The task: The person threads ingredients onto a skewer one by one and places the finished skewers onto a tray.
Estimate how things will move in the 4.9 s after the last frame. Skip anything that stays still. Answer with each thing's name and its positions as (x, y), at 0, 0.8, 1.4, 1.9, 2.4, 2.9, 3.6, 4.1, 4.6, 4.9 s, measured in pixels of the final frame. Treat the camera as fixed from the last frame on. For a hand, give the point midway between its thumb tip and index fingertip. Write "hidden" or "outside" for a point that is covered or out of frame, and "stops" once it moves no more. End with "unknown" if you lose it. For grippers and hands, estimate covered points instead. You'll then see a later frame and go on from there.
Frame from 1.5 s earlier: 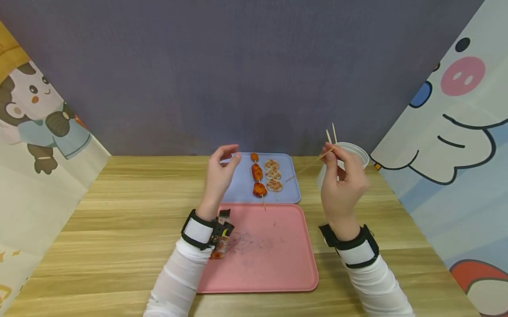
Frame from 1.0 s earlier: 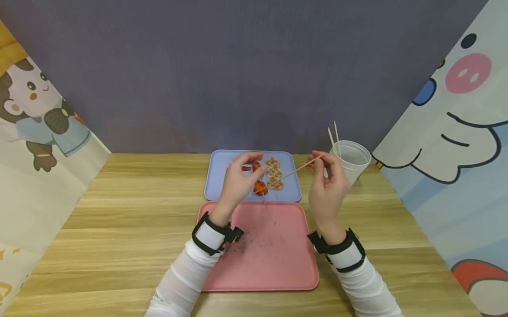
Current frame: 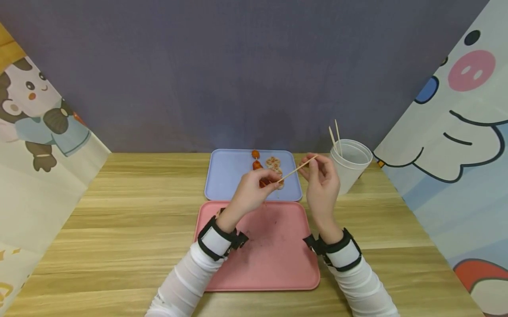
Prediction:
wooden skewer: (295, 170) (263, 159) (261, 161) (262, 162) (267, 162) (285, 162) (295, 162) stops
left hand: (285, 183) (275, 168) (272, 165) (271, 165) (258, 160) (239, 182) (228, 213) (227, 217) (220, 243) (220, 248)
right hand: (314, 158) (308, 170) (299, 190) (299, 195) (305, 192) (321, 191) (330, 193) stops

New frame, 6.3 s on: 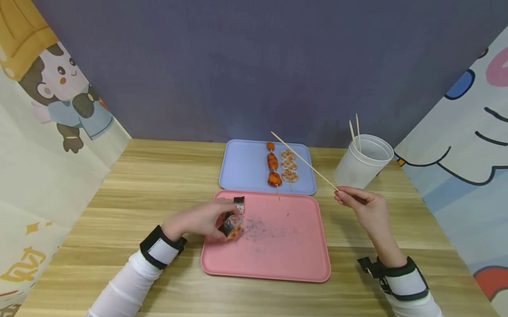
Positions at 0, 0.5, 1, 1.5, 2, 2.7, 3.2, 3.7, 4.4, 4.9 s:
wooden skewer: (306, 162) (304, 159) (295, 158) (290, 170) (289, 170) (289, 171) (291, 171) (293, 175) stops
seaweed-wrapped sushi roll piece: (231, 228) (231, 203) (228, 173) (229, 153) (233, 143) (238, 144) (240, 148) (240, 155) (241, 157) (247, 159)
left hand: (233, 231) (234, 206) (232, 173) (230, 150) (234, 138) (240, 139) (243, 146) (245, 154) (247, 157) (252, 159)

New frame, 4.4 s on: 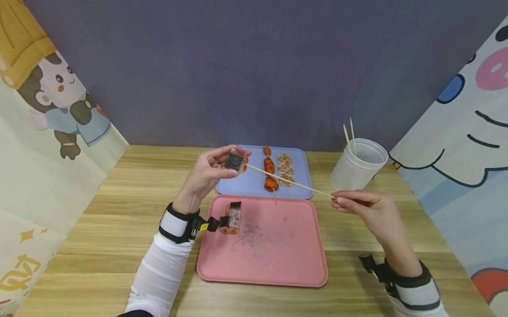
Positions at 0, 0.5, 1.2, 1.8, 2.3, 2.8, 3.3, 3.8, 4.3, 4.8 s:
seaweed-wrapped sushi roll piece: (237, 161) (242, 163) (242, 163) (240, 161) (242, 165) (243, 164) (243, 166) (242, 168) (248, 175) (249, 174)
left hand: (242, 161) (248, 163) (249, 163) (247, 160) (248, 165) (250, 165) (251, 166) (250, 168) (254, 175) (255, 176)
right hand: (342, 197) (336, 199) (334, 198) (331, 199) (330, 201) (330, 201) (330, 203) stops

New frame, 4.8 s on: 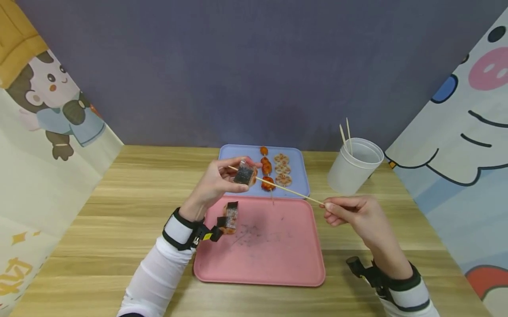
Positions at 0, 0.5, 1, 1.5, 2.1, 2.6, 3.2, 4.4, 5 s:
seaweed-wrapped sushi roll piece: (246, 174) (246, 175) (244, 177) (252, 180) (252, 187) (250, 175) (247, 174) (250, 170) (250, 168)
left hand: (252, 176) (252, 176) (248, 179) (258, 183) (257, 190) (257, 176) (256, 175) (254, 168) (252, 167)

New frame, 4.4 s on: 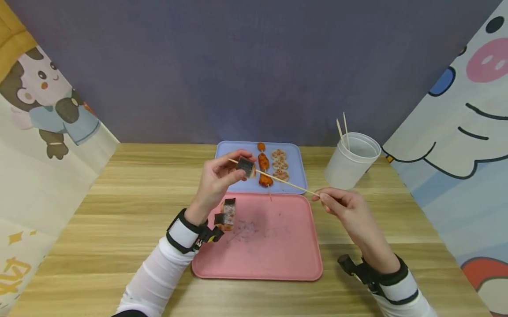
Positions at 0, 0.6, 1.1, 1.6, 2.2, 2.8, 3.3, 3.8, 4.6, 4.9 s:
wooden skewer: (275, 179) (275, 178) (262, 179) (260, 182) (258, 182) (281, 180) (297, 179) stops
seaweed-wrapped sushi roll piece: (246, 167) (246, 165) (271, 185) (269, 188) (268, 189) (290, 185) (305, 184) stops
left hand: (249, 164) (248, 164) (276, 182) (274, 187) (274, 187) (241, 213) (232, 224) (226, 220) (227, 228) (229, 224)
right hand: (320, 196) (320, 196) (304, 203) (302, 207) (302, 205) (323, 198) (336, 197) stops

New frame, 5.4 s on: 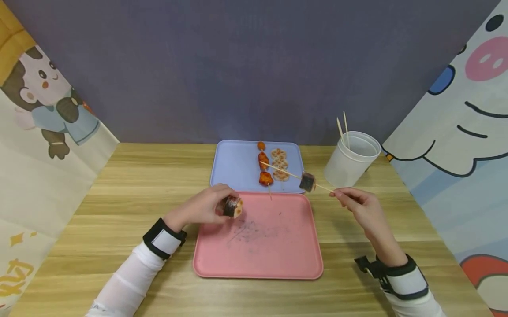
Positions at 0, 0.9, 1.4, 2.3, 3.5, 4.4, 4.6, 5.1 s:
wooden skewer: (298, 177) (293, 170) (286, 169) (285, 167) (285, 167) (284, 171) (285, 172) (281, 176)
seaweed-wrapped sushi roll piece: (307, 182) (303, 176) (296, 174) (300, 173) (300, 173) (296, 177) (297, 178) (293, 182)
seaweed-wrapped sushi roll piece: (233, 207) (225, 177) (222, 165) (234, 154) (240, 153) (249, 158) (249, 158) (258, 170)
left hand: (235, 210) (227, 179) (224, 166) (236, 154) (242, 151) (250, 157) (250, 157) (262, 171)
right hand: (338, 192) (333, 186) (328, 183) (333, 181) (332, 183) (331, 185) (332, 186) (326, 191)

